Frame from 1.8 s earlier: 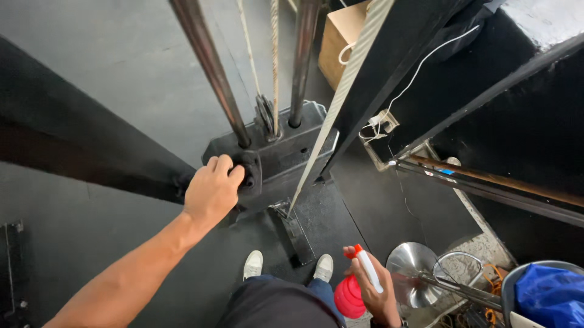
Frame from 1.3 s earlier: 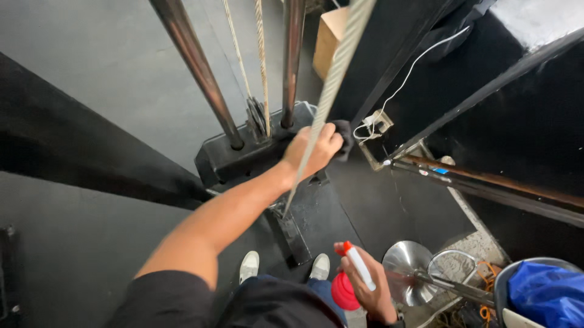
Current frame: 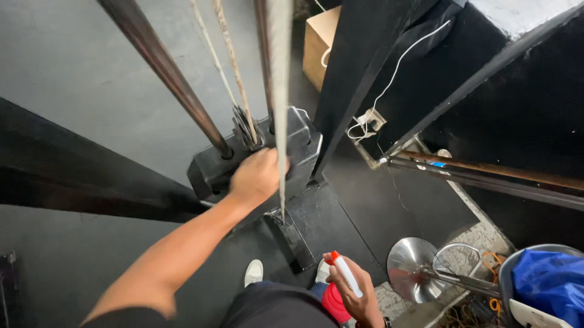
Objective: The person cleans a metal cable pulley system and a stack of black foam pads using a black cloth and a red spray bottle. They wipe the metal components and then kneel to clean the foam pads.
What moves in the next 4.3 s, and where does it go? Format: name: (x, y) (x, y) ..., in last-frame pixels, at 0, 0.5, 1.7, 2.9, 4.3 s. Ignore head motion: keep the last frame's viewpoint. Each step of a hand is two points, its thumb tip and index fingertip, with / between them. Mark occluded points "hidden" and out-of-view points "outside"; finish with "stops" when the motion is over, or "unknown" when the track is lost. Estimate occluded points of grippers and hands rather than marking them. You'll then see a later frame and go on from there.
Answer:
black cloth: (278, 169) (244, 183) (330, 139) (233, 186) (243, 187)
red spray bottle: (339, 290) (347, 286) (338, 291) (330, 287) (329, 283)
left hand: (286, 160)/(276, 170) (233, 185)/(243, 175) (322, 141)/(322, 146) (222, 190)/(226, 191) (237, 192)/(233, 193)
right hand: (332, 268)/(324, 258) (339, 262)/(331, 252) (329, 269)/(323, 258) (321, 265)/(317, 251) (320, 263)/(314, 251)

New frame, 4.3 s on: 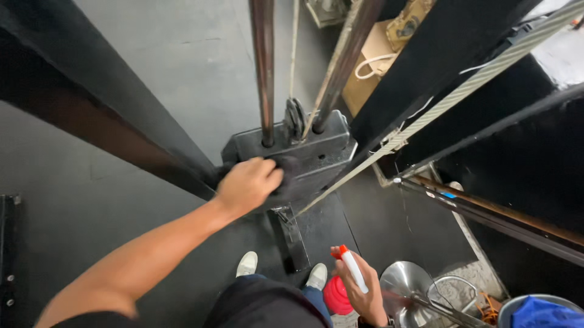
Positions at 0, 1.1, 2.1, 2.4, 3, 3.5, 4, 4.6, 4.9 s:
black cloth: (278, 175) (333, 151) (246, 116) (256, 161) (254, 162) (254, 155) stops
red spray bottle: (343, 284) (356, 298) (373, 291) (380, 281) (352, 281) (353, 282) (348, 276) (344, 280) (340, 277)
left hand: (272, 179)/(268, 178) (339, 161)/(327, 167) (245, 103)/(238, 110) (261, 162)/(250, 158) (256, 164)/(244, 159) (253, 152)/(246, 144) (250, 157)/(244, 146) (250, 139)/(240, 136) (249, 138)/(231, 131)
right hand: (339, 263)/(332, 251) (353, 275)/(347, 264) (371, 269)/(363, 258) (376, 258)/(370, 247) (345, 260)/(337, 248) (346, 262)/(338, 247) (340, 256)/(330, 245) (340, 260)/(331, 246) (333, 257)/(323, 244)

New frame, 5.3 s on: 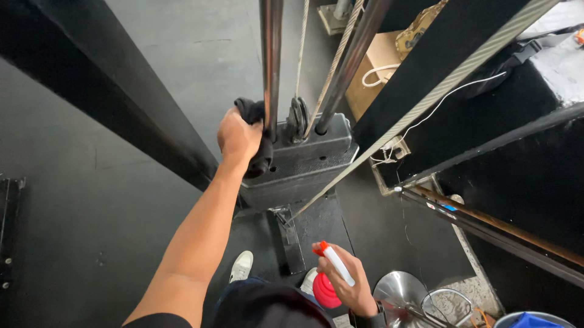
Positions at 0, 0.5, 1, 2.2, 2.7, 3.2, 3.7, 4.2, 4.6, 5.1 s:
black cloth: (258, 135) (303, 168) (274, 182) (298, 180) (308, 178) (361, 166) (280, 181) (354, 173) (298, 182) (327, 172)
red spray bottle: (330, 279) (345, 289) (344, 285) (343, 296) (352, 288) (355, 300) (350, 299) (360, 299) (348, 303) (351, 293)
left hand: (259, 119)/(250, 118) (306, 173)/(298, 176) (267, 184)/(266, 187) (298, 180)/(294, 182) (304, 177)/(303, 179) (359, 159)/(351, 167) (278, 183)/(277, 183) (352, 166)/(337, 175) (297, 182)/(293, 185) (313, 176)/(315, 181)
right hand: (321, 259)/(312, 248) (342, 270)/(334, 255) (340, 264)/(331, 252) (342, 273)/(337, 262) (347, 267)/(340, 253) (353, 278)/(350, 264) (350, 276)/(344, 264) (357, 278)/(352, 262) (349, 281)/(345, 270) (347, 272)/(343, 256)

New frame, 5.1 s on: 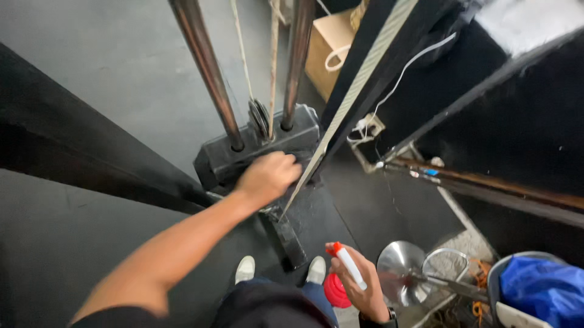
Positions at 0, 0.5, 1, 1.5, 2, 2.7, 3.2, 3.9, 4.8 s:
black cloth: (297, 167) (334, 147) (244, 190) (348, 134) (260, 175) (248, 181) (343, 138) (343, 133) (349, 134)
red spray bottle: (341, 281) (352, 292) (345, 283) (365, 285) (349, 277) (346, 282) (356, 287) stops
left hand: (284, 173)/(286, 178) (327, 149)/(328, 155) (231, 190)/(241, 187) (337, 131)/(337, 143) (251, 180)/(258, 174) (231, 179)/(243, 175) (331, 139)/(333, 146) (335, 131)/(333, 143) (341, 130)/(339, 139)
right hand: (334, 261)/(328, 246) (348, 272)/(343, 259) (340, 261)/(332, 249) (362, 263)/(356, 250) (344, 256)/(337, 245) (340, 260)/(334, 251) (349, 267)/(341, 256) (350, 273)/(343, 262) (349, 268)/(343, 257)

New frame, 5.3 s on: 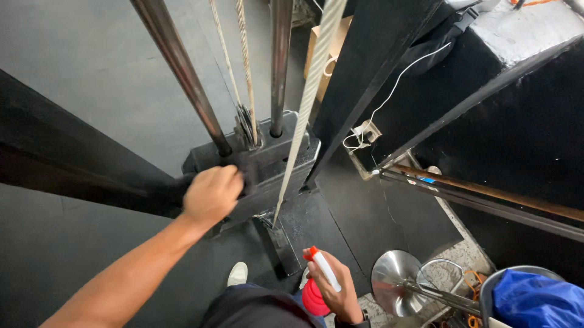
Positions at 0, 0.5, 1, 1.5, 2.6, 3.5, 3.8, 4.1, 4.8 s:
black cloth: (242, 180) (288, 158) (297, 158) (226, 188) (278, 162) (307, 157) (284, 167) (247, 182) (234, 191)
red spray bottle: (318, 285) (333, 289) (333, 296) (331, 293) (336, 301) (336, 300) (342, 297) (335, 300) (329, 299)
left hand: (236, 182)/(237, 176) (290, 165)/(284, 170) (297, 158)/(294, 165) (222, 187)/(213, 187) (286, 162)/(274, 175) (311, 161)/(303, 166) (282, 166)/(282, 170) (244, 182)/(245, 182) (230, 192)/(232, 193)
right hand: (310, 263)/(304, 252) (327, 266)/(321, 253) (329, 273)/(323, 262) (322, 270)/(316, 260) (333, 280)/(327, 266) (332, 280)/(326, 266) (337, 275)/(333, 259) (334, 274)/(328, 264) (323, 273)/(315, 265)

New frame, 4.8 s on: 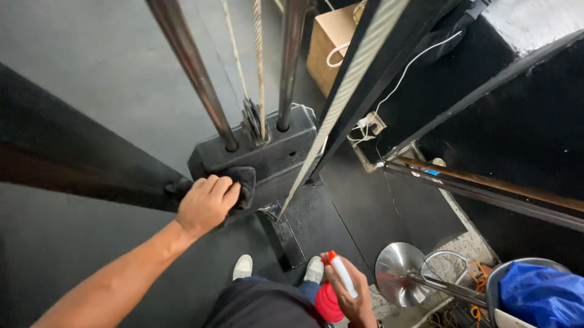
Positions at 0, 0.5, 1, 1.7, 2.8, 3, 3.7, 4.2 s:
black cloth: (237, 185) (321, 161) (304, 174) (270, 180) (325, 147) (268, 184) (201, 169) (218, 205)
red spray bottle: (334, 292) (350, 291) (343, 303) (336, 293) (345, 292) (334, 282) (342, 278) (360, 266)
left hand: (234, 186)/(235, 187) (322, 160)/(313, 156) (305, 163)/(298, 169) (274, 187)/(271, 188) (320, 152)/(321, 158) (272, 188)/(271, 188) (209, 169)/(198, 174) (203, 183)/(196, 189)
right hand: (328, 266)/(319, 258) (341, 268)/(334, 256) (339, 279)/(333, 266) (331, 268)/(324, 259) (335, 268)/(329, 258) (322, 260)/(316, 250) (331, 254)/(325, 246) (344, 246)/(334, 241)

